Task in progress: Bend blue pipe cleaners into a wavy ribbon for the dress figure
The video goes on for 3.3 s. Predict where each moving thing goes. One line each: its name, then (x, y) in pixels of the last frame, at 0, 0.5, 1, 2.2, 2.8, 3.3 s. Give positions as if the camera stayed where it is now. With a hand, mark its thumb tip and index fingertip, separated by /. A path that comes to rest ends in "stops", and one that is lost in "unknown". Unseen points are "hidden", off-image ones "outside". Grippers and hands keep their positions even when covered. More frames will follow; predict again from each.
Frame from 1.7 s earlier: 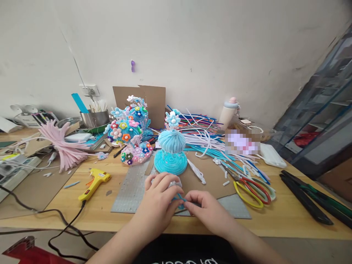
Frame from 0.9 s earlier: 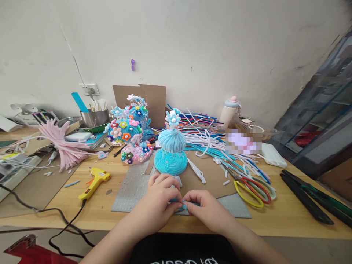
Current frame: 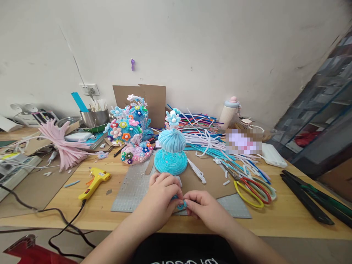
wavy blue pipe cleaner ribbon: (177, 202) (171, 193) (170, 196) (173, 209) (173, 193) (173, 194)
left hand: (182, 200)/(182, 202) (167, 178)/(169, 173) (170, 196)/(172, 186) (178, 206)/(179, 207) (155, 173)/(156, 172) (164, 186)/(162, 188)
right hand: (182, 202)/(186, 212) (183, 197)/(186, 207) (184, 199)/(183, 206) (182, 210)/(182, 216) (187, 198)/(190, 206) (187, 197)/(188, 205)

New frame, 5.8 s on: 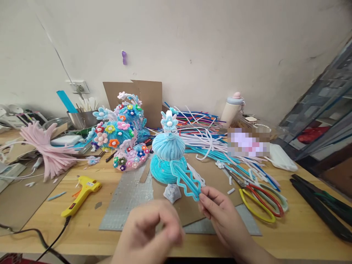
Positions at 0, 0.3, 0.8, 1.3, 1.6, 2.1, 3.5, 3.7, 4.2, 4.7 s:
wavy blue pipe cleaner ribbon: (186, 180) (176, 195) (172, 211) (174, 212) (173, 215) (169, 216) (171, 219) (171, 223) (172, 224) (173, 227)
left hand: (171, 218)/(171, 226) (174, 204)/(179, 200) (177, 212)/(179, 212) (178, 215)/(178, 217) (178, 219)/(180, 221) (177, 213)/(175, 217) (180, 208)/(176, 214) (183, 210)/(178, 215) (182, 217)/(179, 221) (184, 228)/(182, 232)
right hand: (198, 194)/(199, 203) (186, 201)/(187, 210) (183, 213)/(179, 222) (183, 214)/(182, 221) (185, 216)/(184, 223) (202, 203)/(198, 201) (192, 209)/(182, 209) (195, 211)/(183, 210) (192, 229)/(185, 226) (184, 227)/(184, 229)

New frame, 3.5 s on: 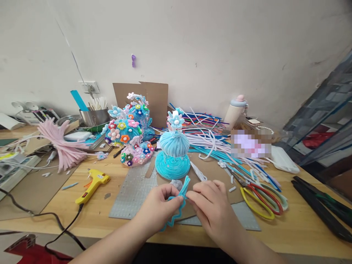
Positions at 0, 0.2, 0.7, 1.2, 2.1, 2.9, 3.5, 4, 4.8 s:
wavy blue pipe cleaner ribbon: (177, 206) (176, 210) (177, 211) (178, 214) (176, 214) (173, 218) (178, 213) (177, 221) (177, 223)
left hand: (185, 198)/(180, 203) (187, 199)/(182, 204) (186, 206)/(183, 210) (188, 215)/(186, 220) (186, 215)/(186, 218) (181, 213)/(184, 215) (184, 217)/(184, 221) (188, 221)/(187, 216) (190, 219)/(189, 220)
right hand: (196, 198)/(186, 198) (198, 200)/(188, 198) (195, 214)/(189, 213) (188, 214)/(188, 216) (189, 210)/(188, 211) (190, 215)/(192, 225) (185, 215)/(179, 202) (187, 205)/(189, 201) (187, 204)/(184, 208)

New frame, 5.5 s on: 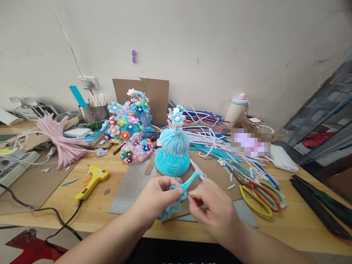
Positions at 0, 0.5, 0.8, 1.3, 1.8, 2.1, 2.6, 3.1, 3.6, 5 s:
wavy blue pipe cleaner ribbon: (175, 199) (174, 206) (177, 206) (178, 212) (172, 202) (171, 209) (177, 207) (173, 193) (171, 197) (176, 181)
left hand: (188, 193)/(184, 197) (185, 202)/(184, 203) (183, 206)/(185, 210) (186, 213)/(185, 214) (185, 189)/(181, 195) (186, 196)/(182, 200) (180, 210)/(184, 212) (176, 196)/(177, 185) (162, 182)/(159, 189) (184, 193)/(182, 197)
right hand: (192, 196)/(191, 205) (192, 198)/(186, 206) (186, 199)/(187, 204) (184, 206)/(188, 204) (188, 192)/(184, 194) (196, 202)/(185, 205) (187, 207)/(189, 211) (185, 205)/(188, 213) (185, 208)/(190, 218) (188, 193)/(188, 205)

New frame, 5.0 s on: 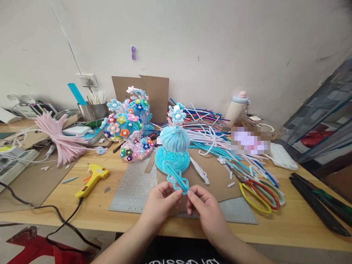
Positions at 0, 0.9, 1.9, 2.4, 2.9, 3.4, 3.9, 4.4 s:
wavy blue pipe cleaner ribbon: (176, 178) (171, 189) (171, 189) (172, 187) (171, 177) (173, 177) (176, 179) (175, 178)
left hand: (184, 191)/(181, 194) (166, 173)/(165, 175) (172, 183)/(174, 184) (180, 190)/(179, 192) (182, 191)/(180, 192) (183, 192)/(181, 198) (186, 195)/(184, 199) (187, 192)/(184, 197)
right hand: (188, 190)/(188, 202) (181, 201)/(184, 209) (179, 198)/(184, 207) (180, 196)/(183, 204) (184, 192)/(184, 200) (185, 195)/(185, 198) (184, 196)/(186, 203) (184, 195)/(185, 200)

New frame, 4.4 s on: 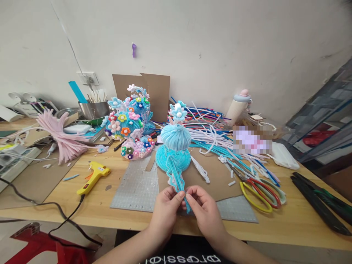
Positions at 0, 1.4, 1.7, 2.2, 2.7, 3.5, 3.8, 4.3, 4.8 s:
wavy blue pipe cleaner ribbon: (176, 177) (172, 181) (170, 181) (171, 181) (178, 180) (184, 184) stops
left hand: (187, 191)/(185, 195) (187, 192)/(188, 195) (186, 189)/(185, 193) (188, 189)/(187, 191) (191, 196)/(186, 197) (187, 205)/(187, 207) (185, 201)/(184, 206) (184, 198)/(190, 202) (187, 199)/(186, 203)
right hand: (185, 193)/(186, 198) (188, 194)/(188, 197) (187, 195)/(187, 200) (188, 194)/(184, 199) (187, 192)/(196, 191) (195, 182)/(188, 184) (188, 186)/(187, 189) (182, 194)/(185, 200) (183, 195)/(186, 202)

